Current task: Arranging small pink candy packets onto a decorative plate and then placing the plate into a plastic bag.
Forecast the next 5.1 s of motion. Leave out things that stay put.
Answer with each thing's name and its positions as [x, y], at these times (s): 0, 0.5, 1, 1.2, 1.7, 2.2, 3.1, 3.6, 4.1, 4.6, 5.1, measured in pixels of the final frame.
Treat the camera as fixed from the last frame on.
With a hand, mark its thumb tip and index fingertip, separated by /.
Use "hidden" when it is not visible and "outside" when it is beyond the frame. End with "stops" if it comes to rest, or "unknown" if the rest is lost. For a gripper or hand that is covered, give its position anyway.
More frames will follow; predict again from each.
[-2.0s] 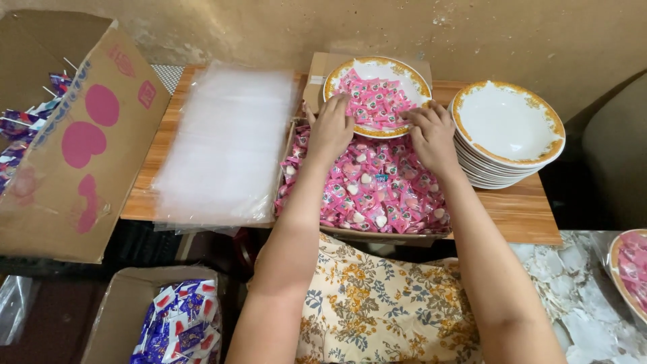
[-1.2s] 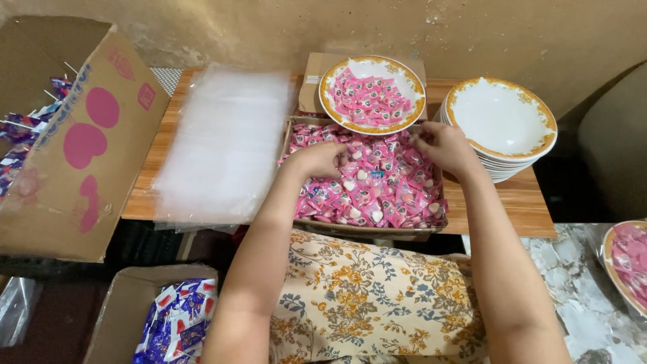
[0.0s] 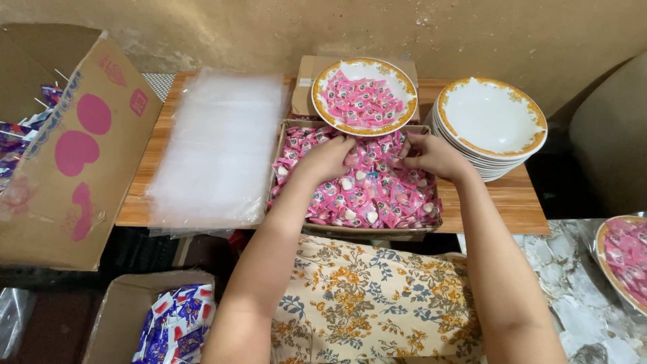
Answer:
pink candy packet: [351, 159] [369, 152] [333, 115] [329, 110] [331, 109] hidden hidden hidden hidden hidden hidden
pink candy packet: [397, 162] [397, 148] [404, 114] [396, 113] [390, 114] hidden hidden hidden hidden hidden hidden
pile of pink candy packets: [362, 101] [362, 101] [362, 101] [362, 101] [362, 101] [362, 101] [364, 93] [367, 92] stops
left hand: [345, 171]/[348, 156] [364, 166]/[363, 165] [339, 117]/[338, 114] [325, 114]/[329, 111] [325, 111]/[328, 105] [357, 129]/[347, 113] [353, 109]/[345, 96] [358, 98]/[356, 91] [345, 94]/[350, 88] [348, 97]/[353, 78] [350, 95]/[351, 94]
right hand: [406, 168]/[403, 160] [403, 159]/[398, 149] [410, 124]/[409, 110] [405, 127]/[396, 117] [402, 133]/[386, 121] [386, 132]/[386, 121] [378, 120]/[375, 111] [380, 114]/[377, 104] [382, 115]/[379, 107] [382, 117]/[378, 110] [386, 115]/[384, 107]

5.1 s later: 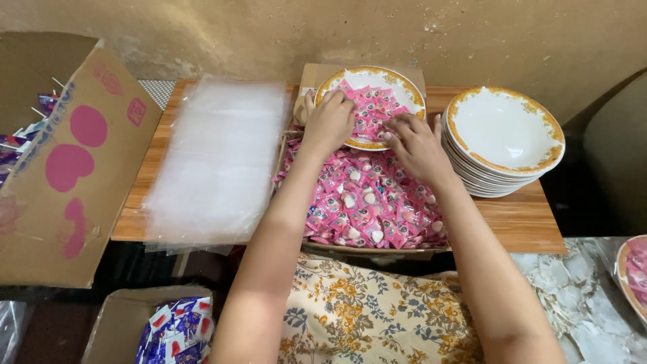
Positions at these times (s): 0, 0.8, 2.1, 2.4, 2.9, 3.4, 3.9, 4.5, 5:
pile of pink candy packets: [371, 109] [364, 101] [361, 98] [362, 95] [361, 96] [365, 101] [366, 99] [367, 100] [367, 112]
left hand: [350, 114]/[351, 113] [361, 123]/[364, 109] [386, 136]/[374, 124] [384, 126]/[372, 117] [381, 145]/[366, 129] [377, 139]/[357, 127] [372, 145]/[362, 131] [359, 135]/[354, 118] [357, 161]/[359, 155]
right hand: [386, 137]/[385, 127] [391, 128]/[385, 116] [390, 118]/[388, 106] [391, 116]/[388, 101] [390, 119]/[380, 112] [390, 122]/[385, 113] [390, 134]/[383, 130] [391, 132]/[384, 122] [397, 160]/[395, 152]

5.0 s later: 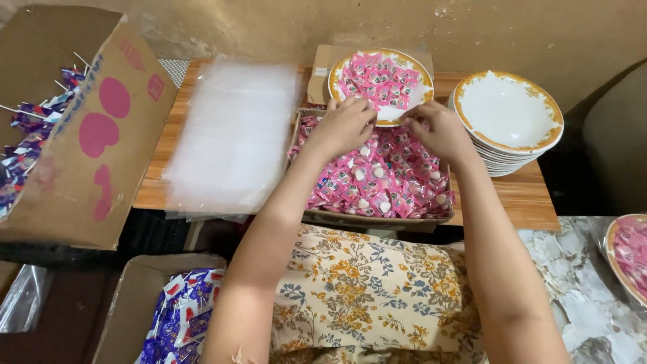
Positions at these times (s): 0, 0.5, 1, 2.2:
pink candy packet: hidden hidden [366, 159] [358, 105]
pink candy packet: hidden hidden [394, 166] [395, 112]
left hand: [370, 128]/[371, 123] [358, 189]/[378, 174] [365, 169]/[373, 155] [356, 110]/[359, 103]
right hand: [409, 126]/[406, 119] [414, 212]/[404, 189] [403, 180]/[396, 167] [404, 120]/[401, 112]

